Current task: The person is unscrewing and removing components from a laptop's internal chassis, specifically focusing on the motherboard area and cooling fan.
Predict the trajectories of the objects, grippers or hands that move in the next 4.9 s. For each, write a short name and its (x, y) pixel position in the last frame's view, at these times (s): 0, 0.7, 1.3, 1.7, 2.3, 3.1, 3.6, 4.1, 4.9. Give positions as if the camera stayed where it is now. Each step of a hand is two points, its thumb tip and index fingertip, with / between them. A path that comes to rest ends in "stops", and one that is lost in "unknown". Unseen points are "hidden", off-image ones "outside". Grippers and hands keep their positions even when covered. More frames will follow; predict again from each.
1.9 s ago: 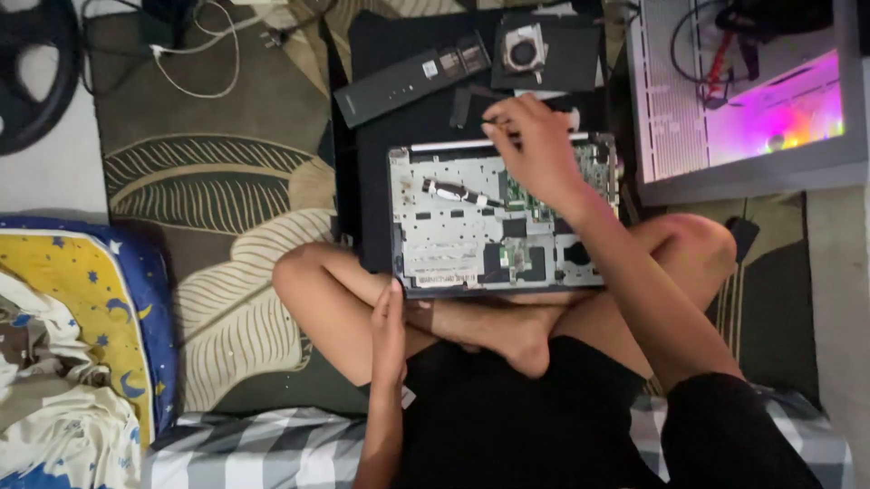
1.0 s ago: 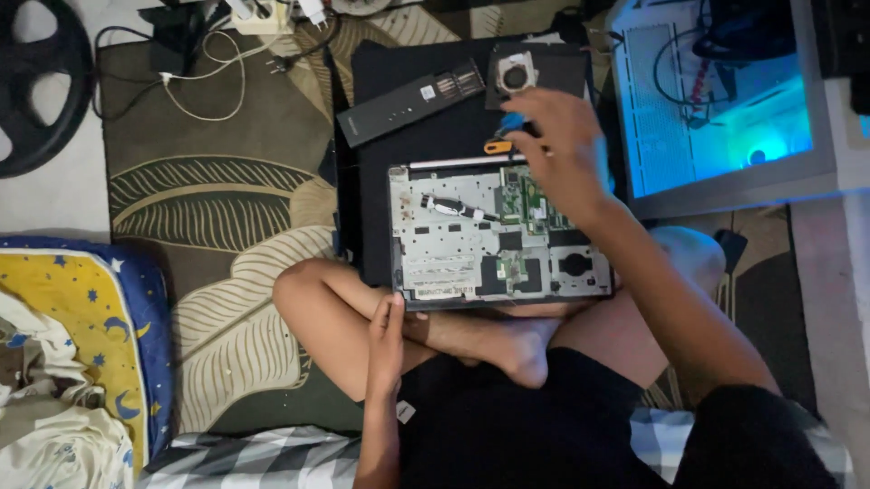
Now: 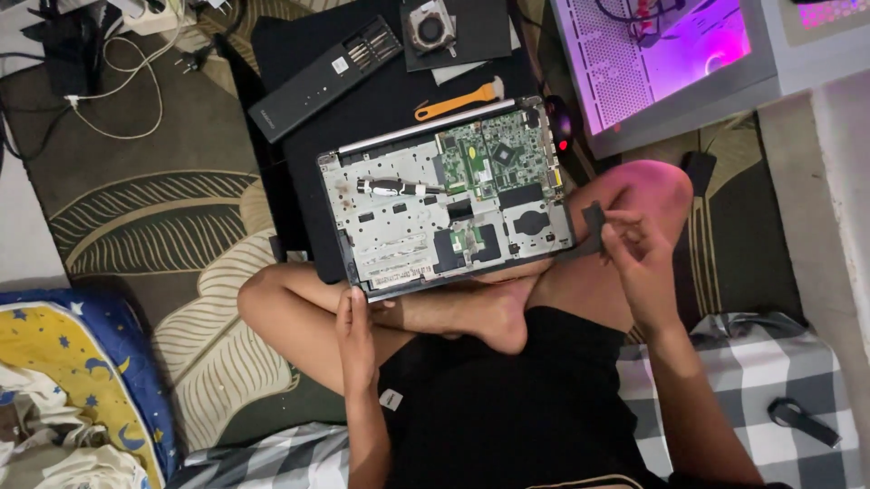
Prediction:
small black plastic piece: (594, 224) (562, 226) (560, 226) (562, 223) (559, 223) (559, 224) (558, 224) stops
left hand: (353, 287)/(377, 292) (354, 286)/(378, 300) (356, 286)/(376, 299) (354, 287)/(376, 297) (353, 286)/(376, 299) (372, 289)/(385, 292) (369, 291)/(388, 295) (370, 291)/(391, 308) (366, 291)/(387, 307)
right hand: (605, 229)/(605, 216) (573, 229)/(578, 230) (570, 231)/(581, 231) (560, 230)/(579, 228) (568, 227)/(580, 229) (566, 236)/(571, 235) (568, 229)/(565, 235) (568, 224)/(565, 234) (562, 216)/(561, 231)

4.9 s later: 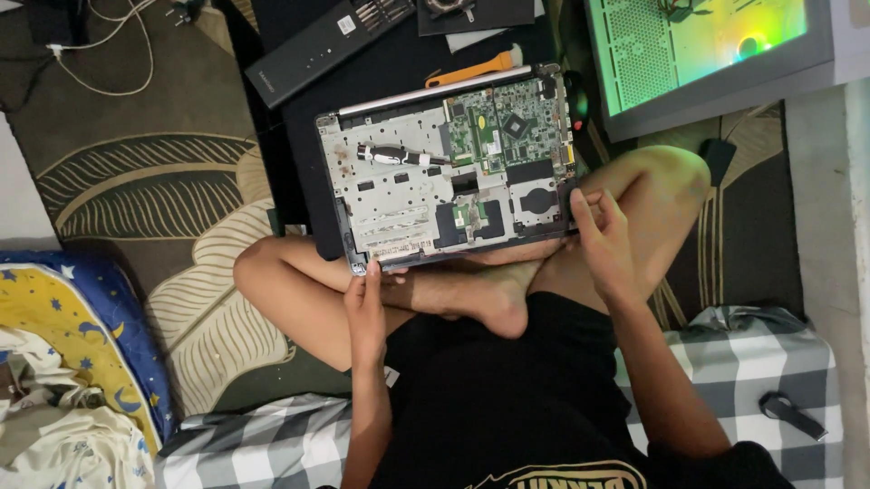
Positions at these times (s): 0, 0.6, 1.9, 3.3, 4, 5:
laptop cooling fan: (444, 4) (444, 4) (444, 4) outside (515, 270) (545, 200)
left hand: (370, 261)/(391, 279) (371, 257)/(391, 277) (375, 263)/(398, 268) (370, 284)/(391, 290) (486, 272)/(496, 262) (475, 253)/(468, 230)
right hand: (577, 193)/(575, 209) (569, 191)/(576, 214) (581, 183)/(587, 185) (449, 20)/outside (524, 305)/(517, 229) (545, 182)/(543, 177)

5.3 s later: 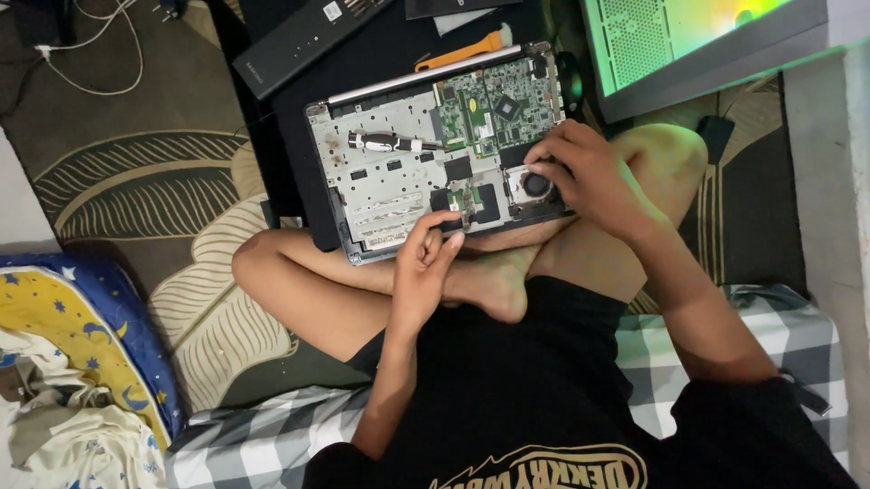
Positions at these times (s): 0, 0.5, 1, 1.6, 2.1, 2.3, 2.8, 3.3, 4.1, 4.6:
black and white screwdriver: (385, 141) (385, 141) (385, 141) (385, 141) (374, 148) (372, 148) (365, 152) (367, 152) (562, 162) (576, 229)
left hand: (460, 239)/(459, 218) (461, 236)/(422, 269) (460, 235)/(425, 266) (426, 227)/(419, 234) (282, 101)/(285, 98) (277, 54)/(268, 31) (313, 30)/(306, 27) (310, 11)/(301, 18) (442, 216)/(437, 198) (467, 236)/(462, 212)
right hand: (531, 164)/(530, 163) (531, 166)/(533, 163) (529, 172)/(530, 159) (527, 164)/(524, 161) (380, 178)/(366, 135) (377, 172)/(368, 135) (368, 170)/(365, 140) (366, 159)/(363, 143) (527, 202)/(620, 124) (514, 232)/(619, 246)

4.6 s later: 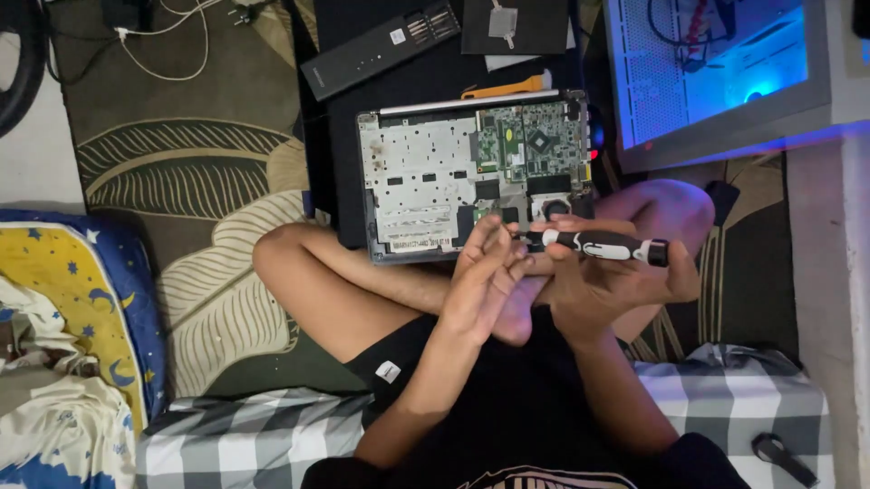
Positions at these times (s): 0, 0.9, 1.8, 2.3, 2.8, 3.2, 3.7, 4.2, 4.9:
black and white screwdriver: (604, 246) (647, 237) (577, 235) (562, 231) (560, 233) (566, 234) (571, 240) stops
left hand: (503, 240)/(499, 219) (515, 208)/(527, 195) (549, 210)/(553, 192) (547, 212)/(550, 194) stops
right hand: (552, 237)/(656, 249) (609, 231)/(727, 243) (553, 244)/(602, 225) (544, 242)/(576, 209) (550, 248)/(545, 214) (553, 245)/(576, 214) (547, 247)/(588, 227) (546, 255)/(555, 238) (547, 246)/(577, 233)

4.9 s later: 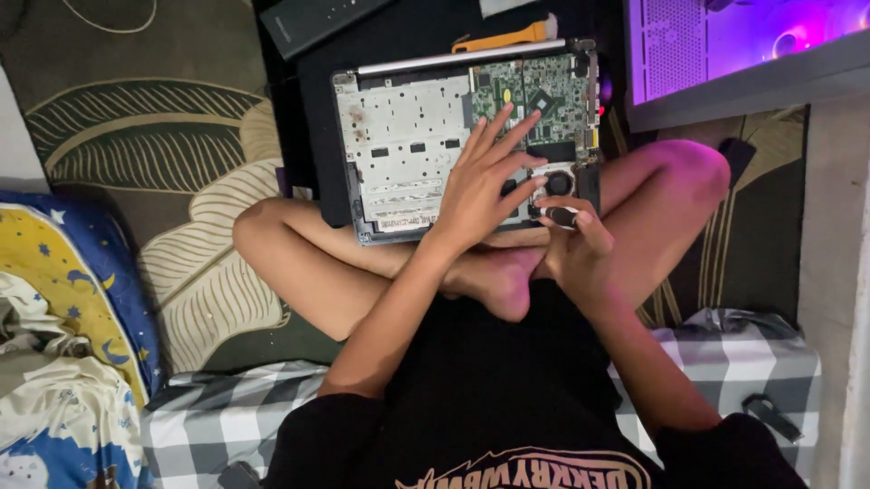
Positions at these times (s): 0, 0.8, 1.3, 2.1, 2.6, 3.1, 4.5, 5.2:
black and white screwdriver: (564, 216) (620, 208) (613, 209) (644, 208) (624, 238) (630, 246) (633, 160) (631, 170)
left hand: (546, 179)/(545, 165) (315, 37)/(298, 19) (310, 28)/(304, 28) (485, 173)/(477, 152) (499, 202)/(494, 175) (523, 203)/(517, 184) (544, 181)/(531, 175) (558, 211)/(559, 169)
right hand: (544, 218)/(577, 205) (598, 218)/(663, 185) (590, 221)/(653, 186) (593, 200)/(739, 196) (563, 225)/(706, 254) (592, 222)/(581, 205) (597, 171)/(672, 135) (605, 174)/(658, 162)

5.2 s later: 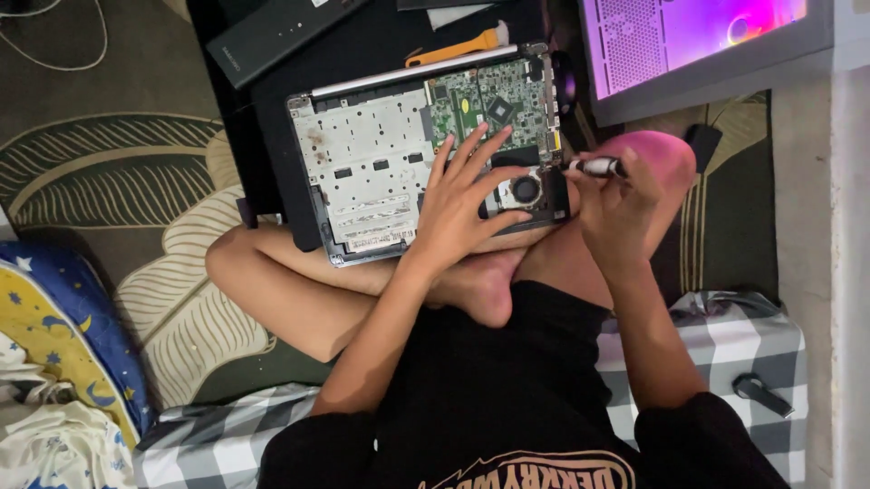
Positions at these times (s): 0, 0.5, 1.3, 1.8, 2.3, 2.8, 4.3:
black and white screwdriver: (598, 167) (599, 158) (591, 166) (600, 161) (594, 170) (621, 165) (602, 199)
left hand: (531, 214)/(527, 172) (535, 213)/(528, 173) (531, 214)/(525, 176) (532, 213)/(524, 177) (532, 215)/(524, 177) (501, 178)/(505, 152) (247, 61)/(251, 60)
right hand: (575, 172)/(623, 159) (561, 174)/(629, 135) (563, 171)/(621, 142) (573, 173)/(629, 140) (577, 175)/(623, 158) (585, 177)/(656, 150) (564, 210)/(650, 173)

